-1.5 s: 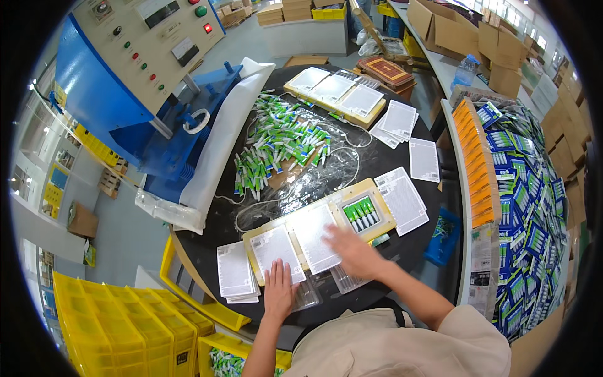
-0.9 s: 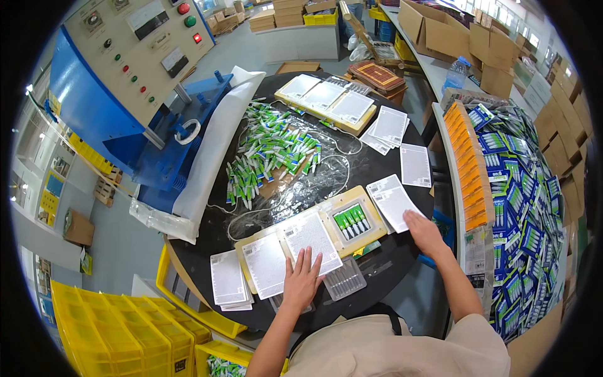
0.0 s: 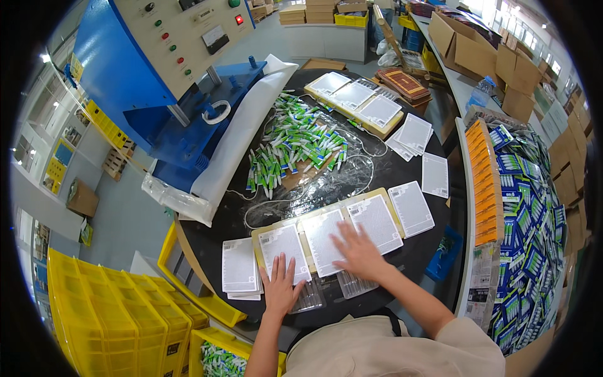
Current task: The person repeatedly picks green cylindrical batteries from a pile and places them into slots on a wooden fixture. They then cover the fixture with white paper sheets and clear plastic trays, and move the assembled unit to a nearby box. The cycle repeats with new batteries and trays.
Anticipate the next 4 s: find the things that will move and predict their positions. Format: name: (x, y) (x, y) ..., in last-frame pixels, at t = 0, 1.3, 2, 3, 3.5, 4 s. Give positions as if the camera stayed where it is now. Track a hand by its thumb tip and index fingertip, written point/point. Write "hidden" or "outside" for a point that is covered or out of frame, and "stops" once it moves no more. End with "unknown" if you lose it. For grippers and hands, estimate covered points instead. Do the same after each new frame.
white backing card: (375, 224) (339, 86) stops
sealed blister packs of tubes: hidden hidden hidden (391, 215) (369, 263) (352, 282)
sealed blister pack of tubes: hidden hidden (222, 208) (222, 208) (275, 252) (315, 260)
left hand: (304, 282)/(292, 260) (233, 323)/(238, 317) (246, 319)/(260, 306) (206, 291)/(216, 283) (298, 276)/(288, 258) (329, 268)/(342, 248)
right hand: (336, 263)/(333, 236) (429, 250)/(420, 257) (383, 269)/(365, 250) (375, 260)/(381, 243) (396, 267)/(398, 263) (373, 273)/(369, 272)

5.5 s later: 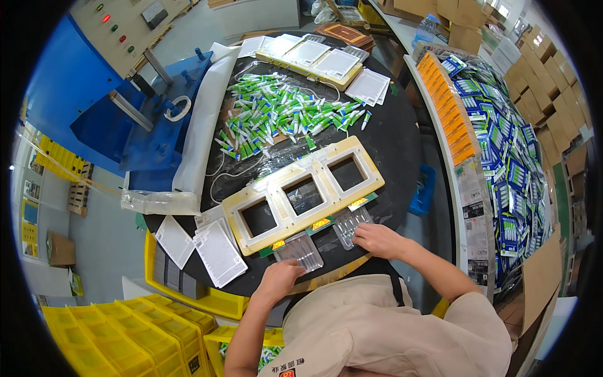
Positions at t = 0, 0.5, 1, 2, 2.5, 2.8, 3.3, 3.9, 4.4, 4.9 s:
clear plastic blister tray: (351, 227) (303, 195) stops
clear plastic blister tray: (299, 254) (298, 256) (257, 216) stops
clear plastic blister tray: hidden hidden (297, 256) (345, 174) (345, 177) (348, 174) stops
green and white tube: hidden hidden hidden hidden hidden hidden (224, 138) (239, 221) (245, 219) (244, 218)
green and white tube: hidden hidden hidden hidden hidden hidden (269, 149) (248, 217) stops
green and white tube: hidden hidden hidden hidden hidden hidden hidden (246, 177) (248, 184) (259, 214)
left hand: (299, 274)/(302, 272) (300, 277)/(299, 277) (261, 231)/(261, 226) (311, 224)/(307, 201) (321, 219)/(311, 194) (294, 196)/(288, 177) (230, 160)/(234, 152) (247, 234)/(239, 222) (266, 234)/(254, 224) (230, 198)/(225, 191)
right hand: (362, 244)/(359, 242) (308, 212)/(306, 207) (311, 279)/(308, 271) (360, 192)/(355, 187) (350, 201)/(345, 185) (336, 168)/(336, 162) (283, 158)/(283, 153) (269, 234)/(265, 230) (254, 184)/(252, 181) (277, 232)/(268, 226)

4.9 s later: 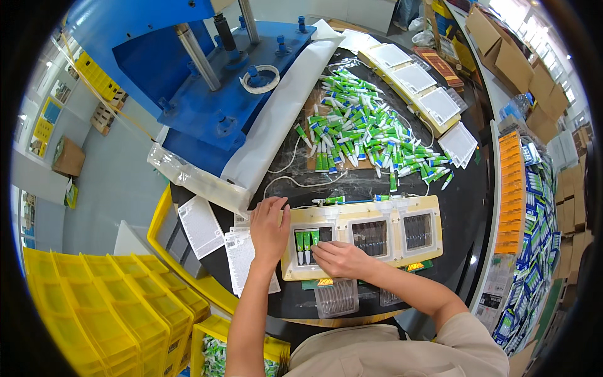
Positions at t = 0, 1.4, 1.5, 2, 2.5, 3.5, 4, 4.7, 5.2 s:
green and white tube: hidden (314, 174) (314, 174) (314, 174) (313, 174) (305, 229) (356, 233) (364, 238) (364, 238)
green and white tube: hidden hidden hidden hidden hidden (333, 166) (368, 232) (371, 238) (371, 238)
green and white tube: hidden hidden hidden hidden hidden hidden hidden (391, 172) (377, 233)
left hand: (287, 209)/(284, 199) (321, 266)/(327, 255) (318, 268)/(324, 256) (323, 274)/(317, 250) (309, 172)/(305, 164) (292, 224)/(294, 220) (349, 258)/(355, 244) (371, 174)/(359, 169) (352, 171)/(341, 174)
right hand: (324, 263)/(317, 253) (342, 257)/(338, 245) (338, 259)/(332, 244) (325, 262)/(327, 245) (326, 191)/(326, 186) (334, 178)/(331, 175) (369, 252)/(365, 239) (383, 175)/(391, 176) (370, 251)/(365, 239)

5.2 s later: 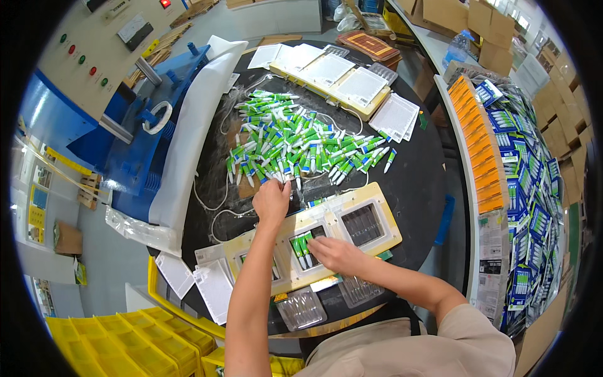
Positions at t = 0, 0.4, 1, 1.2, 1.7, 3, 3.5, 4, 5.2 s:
green and white tube: hidden (290, 177) (320, 241) (319, 241) (315, 238) (319, 246) stops
green and white tube: hidden (345, 170) (351, 197) (341, 225) (321, 236) (325, 243) stops
green and white tube: hidden hidden hidden hidden hidden (314, 161) (352, 208) (347, 227) (347, 227)
green and white tube: hidden hidden hidden hidden hidden hidden (285, 163) (279, 162) (355, 221)
green and white tube: hidden hidden hidden hidden hidden hidden hidden (384, 152) (368, 218)
left hand: (287, 185)/(279, 191) (297, 185)/(285, 185) (322, 259)/(326, 248) (320, 267)/(324, 251) (321, 266)/(319, 250) (304, 188)/(296, 182) (288, 185)/(281, 166) (287, 179)/(280, 170) (354, 248)/(360, 233)
right hand: (323, 258)/(312, 248) (347, 184)/(348, 180) (355, 208)/(352, 196) (350, 241)/(344, 232) (334, 256)/(324, 247) (315, 161)/(324, 162) (354, 209)/(351, 202) (379, 166)/(373, 164) (374, 229)/(372, 218)

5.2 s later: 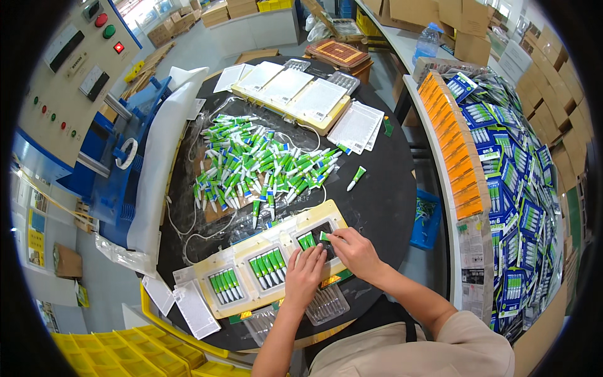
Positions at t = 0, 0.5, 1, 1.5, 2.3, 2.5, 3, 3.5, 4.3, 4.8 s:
green and white tube: hidden hidden (299, 167) (327, 233) (327, 241) stops
green and white tube: (356, 178) (355, 178) (359, 218) (353, 236) (333, 237) stops
left hand: (317, 266)/(322, 251) (307, 236)/(307, 227) (305, 177)/(298, 175) (330, 255)/(336, 242) (329, 262)/(322, 242) (329, 266)/(317, 241) (222, 323)/(198, 308) (225, 316)/(219, 301) (477, 364)/(486, 363) (469, 361)/(474, 356)
right hand: (336, 247)/(331, 236) (362, 192)/(357, 181) (357, 224)/(357, 214) (356, 242)/(351, 233) (344, 248)/(336, 234) (344, 251)/(337, 237) (395, 244)/(400, 226) (443, 299)/(449, 289) (482, 364)/(493, 366) (486, 374)/(492, 375)

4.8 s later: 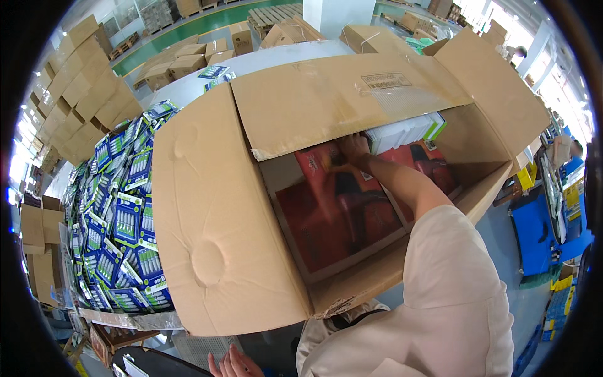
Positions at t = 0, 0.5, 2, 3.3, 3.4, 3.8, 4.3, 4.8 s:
stack of white backing cards: (353, 143) (359, 176) outside outside stops
left hand: (238, 352)/(232, 346) (234, 370)/(231, 366) outside outside outside outside outside outside
right hand: (341, 151)/(343, 136) (369, 169)/(357, 153) (173, 370)/(169, 364) outside outside outside (195, 367)/(188, 372) outside

